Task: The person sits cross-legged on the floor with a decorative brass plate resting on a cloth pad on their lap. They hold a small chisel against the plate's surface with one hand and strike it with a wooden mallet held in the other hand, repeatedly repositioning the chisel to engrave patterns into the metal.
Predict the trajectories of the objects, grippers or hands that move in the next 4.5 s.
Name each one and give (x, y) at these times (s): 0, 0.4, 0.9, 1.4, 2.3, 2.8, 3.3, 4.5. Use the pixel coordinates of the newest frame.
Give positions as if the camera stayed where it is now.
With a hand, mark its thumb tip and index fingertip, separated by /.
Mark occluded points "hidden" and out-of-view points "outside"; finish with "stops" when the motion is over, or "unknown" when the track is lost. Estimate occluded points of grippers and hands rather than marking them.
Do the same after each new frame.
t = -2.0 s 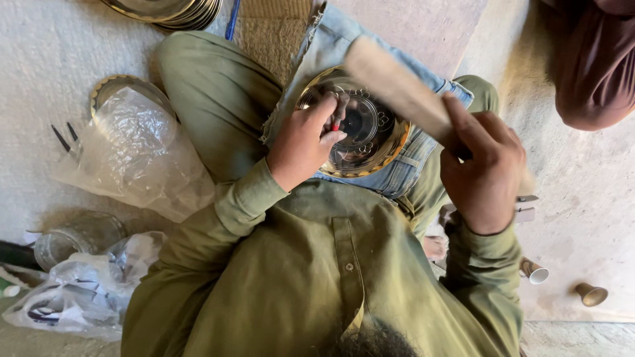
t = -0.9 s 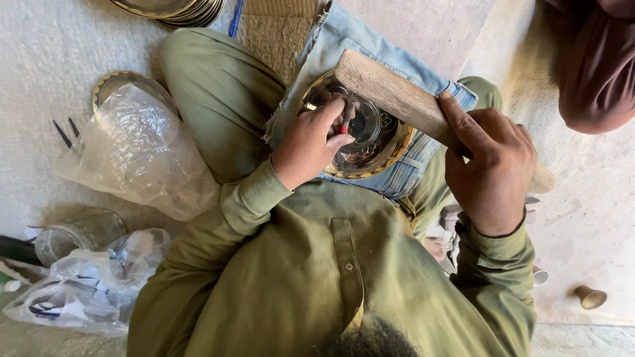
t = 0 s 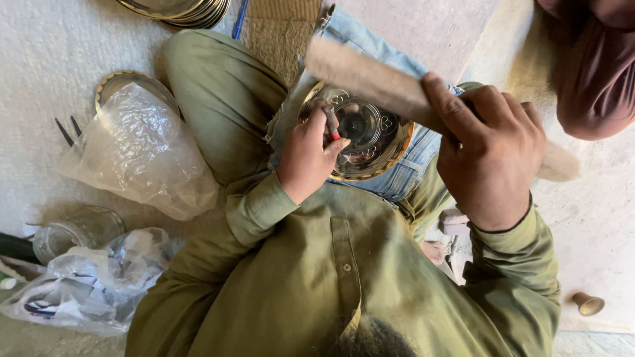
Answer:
flat wooden mallet stick: (437, 107) (444, 121) (434, 118) (440, 118) (468, 179) (434, 214) (443, 144) (444, 205)
small chisel with red band: (331, 123) (334, 122) (335, 125) (341, 125) (397, 151) (395, 182) (354, 122) (388, 172)
left hand: (347, 141)/(332, 125) (352, 140)/(336, 122) (350, 141)/(335, 124) (353, 146)/(342, 130) (380, 167)/(407, 140) (373, 190)/(407, 180) (360, 147)/(355, 113) (364, 182)/(397, 170)
right hand: (450, 106)/(428, 82) (451, 120)/(418, 88) (437, 118)/(412, 89) (450, 112)/(427, 91) (455, 210)/(481, 185) (428, 226)/(453, 212) (455, 178)/(472, 142) (429, 216)/(451, 203)

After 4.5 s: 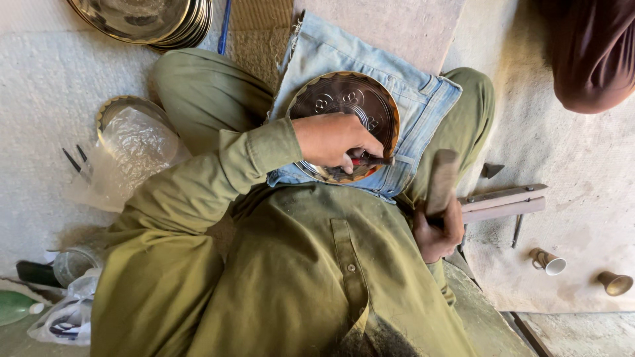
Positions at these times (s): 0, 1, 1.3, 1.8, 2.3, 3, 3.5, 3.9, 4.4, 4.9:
flat wooden mallet stick: (440, 190) (429, 106) (425, 92) (404, 61) (370, 105) (410, 53) (427, 83) (432, 108) (425, 149) (443, 168)
small chisel with red band: (372, 161) (335, 110) (310, 101) (297, 108) (257, 82) (330, 59) (339, 74) (356, 91) (369, 112) (370, 125)
engraved brass plate with scalloped rim: (342, 127) (342, 127) (342, 127) (342, 127) (335, 114) (339, 100) stops
left hand: (347, 175)/(381, 157) (333, 134)/(340, 92) (320, 127)/(309, 103) (316, 131)/(299, 112) (288, 95)/(264, 79) (333, 91)/(329, 27) (339, 101)/(345, 49) (344, 114)/(358, 78) (344, 130)/(383, 106) (344, 138)/(389, 122)
right hand: (425, 203)/(446, 187) (449, 153)/(453, 104) (442, 99)/(412, 63) (425, 68)/(404, 34) (377, 147)/(400, 96) (416, 105)/(431, 62) (431, 138)/(455, 80) (451, 156)/(461, 107) (422, 181)/(444, 146) (419, 184)/(444, 157)

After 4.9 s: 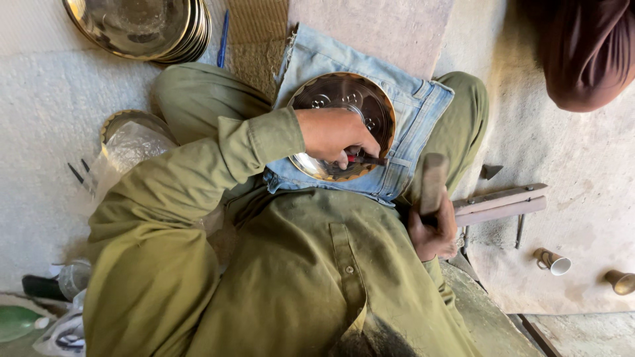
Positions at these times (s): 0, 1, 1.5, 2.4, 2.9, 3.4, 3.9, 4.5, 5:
flat wooden mallet stick: (432, 191) (429, 165) (405, 125) (399, 117) (407, 124) (393, 123) (395, 131) (405, 139) (428, 156)
small chisel with red band: (366, 160) (357, 137) (323, 124) (328, 125) (318, 128) (308, 135) (312, 141) (328, 145) (365, 152)
left hand: (345, 171)/(382, 157) (342, 156)/(363, 130) (326, 141)/(317, 124) (331, 146)/(329, 118) (326, 145)/(316, 130) (322, 150)/(308, 138) (329, 154)/(314, 140) (341, 158)/(328, 145) (362, 168)/(364, 150)
right hand: (411, 205)/(432, 182) (419, 192)/(436, 162) (425, 137)/(410, 105) (421, 133)/(404, 101) (417, 128)/(397, 106) (402, 128)/(380, 105) (398, 132)/(378, 112) (409, 135)/(391, 124) (444, 176)/(442, 149)

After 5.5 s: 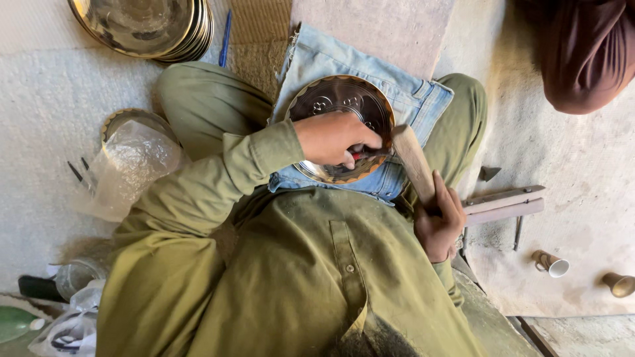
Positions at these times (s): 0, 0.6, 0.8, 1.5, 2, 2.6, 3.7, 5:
flat wooden mallet stick: (419, 174) (419, 159) (398, 129) (398, 141) (430, 185) (423, 151) (404, 44) outside
small chisel with red band: (370, 153) (327, 112) (313, 109) (339, 126) (359, 154) (345, 131) (302, 75) outside
engraved brass plate with scalloped rim: (339, 129) (339, 129) (339, 129) (339, 129) (339, 129) (339, 129) (339, 129) (347, 40)
left hand: (354, 171)/(381, 149) (329, 136)/(334, 97) (320, 132)/(314, 101) (330, 144)/(343, 116) (336, 168)/(371, 150) (333, 154)/(353, 118) (314, 99)/(301, 80) (283, 15)/outside
right hand: (422, 203)/(436, 171) (413, 183)/(435, 156) (403, 158)/(416, 125) (417, 172)/(417, 137) (407, 204)/(427, 179) (422, 180)/(443, 146) (422, 55)/(399, 21) (417, 33)/(438, 15)

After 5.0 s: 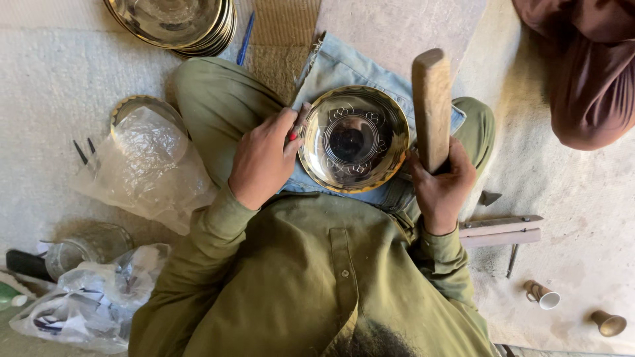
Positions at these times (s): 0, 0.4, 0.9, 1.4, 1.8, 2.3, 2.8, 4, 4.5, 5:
flat wooden mallet stick: (433, 115) (391, 130) (406, 136) (412, 146) (431, 171) (428, 188) (427, 149) (434, 155) (440, 182) (423, 206)
small chisel with red band: (298, 127) (298, 124) (353, 149) (357, 143) (370, 153) (381, 164) (357, 144) (363, 148) (379, 162) (385, 177)
engraved brass plate with scalloped rim: (353, 139) (342, 144) stops
left hand: (304, 139)/(293, 124) (298, 139)/(296, 121) (356, 167)/(358, 143) (359, 164)/(358, 137) (365, 168)/(374, 145) (365, 179)/(393, 162) (358, 163)/(357, 139) (362, 168)/(361, 148) (367, 177)/(391, 152) (365, 187)/(394, 173)
right hand: (409, 154)/(426, 144) (387, 168)/(398, 149) (401, 177)/(418, 148) (424, 183)/(435, 151) (445, 191)/(442, 165) (433, 215)/(450, 191) (444, 164)/(433, 140) (453, 175)/(449, 145) (441, 209)/(457, 186) (429, 227)/(442, 206)

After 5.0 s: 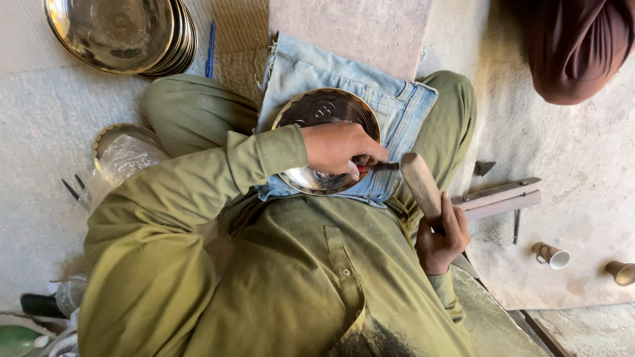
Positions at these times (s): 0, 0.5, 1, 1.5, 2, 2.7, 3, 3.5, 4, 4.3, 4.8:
flat wooden mallet stick: (426, 193) (434, 217) (431, 188) (427, 162) (423, 137) (426, 153) (432, 163) (447, 178) (454, 170) (399, 110) (412, 148)
small chisel with red band: (378, 168) (375, 185) (373, 166) (361, 148) (349, 142) (356, 145) (361, 149) (376, 163) (340, 117) (271, 124) (329, 129)
left hand: (358, 182)/(388, 162) (352, 189)/(385, 183) (355, 181)/(384, 161) (352, 170)/(360, 142) (348, 166)/(345, 138) (355, 168)/(355, 142) (355, 171)/(362, 141) (359, 182)/(383, 157) (344, 138)/(346, 112) (272, 142)/(268, 116) (329, 150)/(328, 129)
right hand: (435, 215)/(446, 190) (426, 211)/(460, 203) (430, 202)/(449, 179) (447, 183)/(444, 149) (448, 158)/(442, 123) (447, 169)/(441, 139) (455, 182)/(447, 150) (433, 199)/(456, 178) (422, 184)/(438, 180) (388, 149)/(408, 134) (393, 186)/(408, 169)

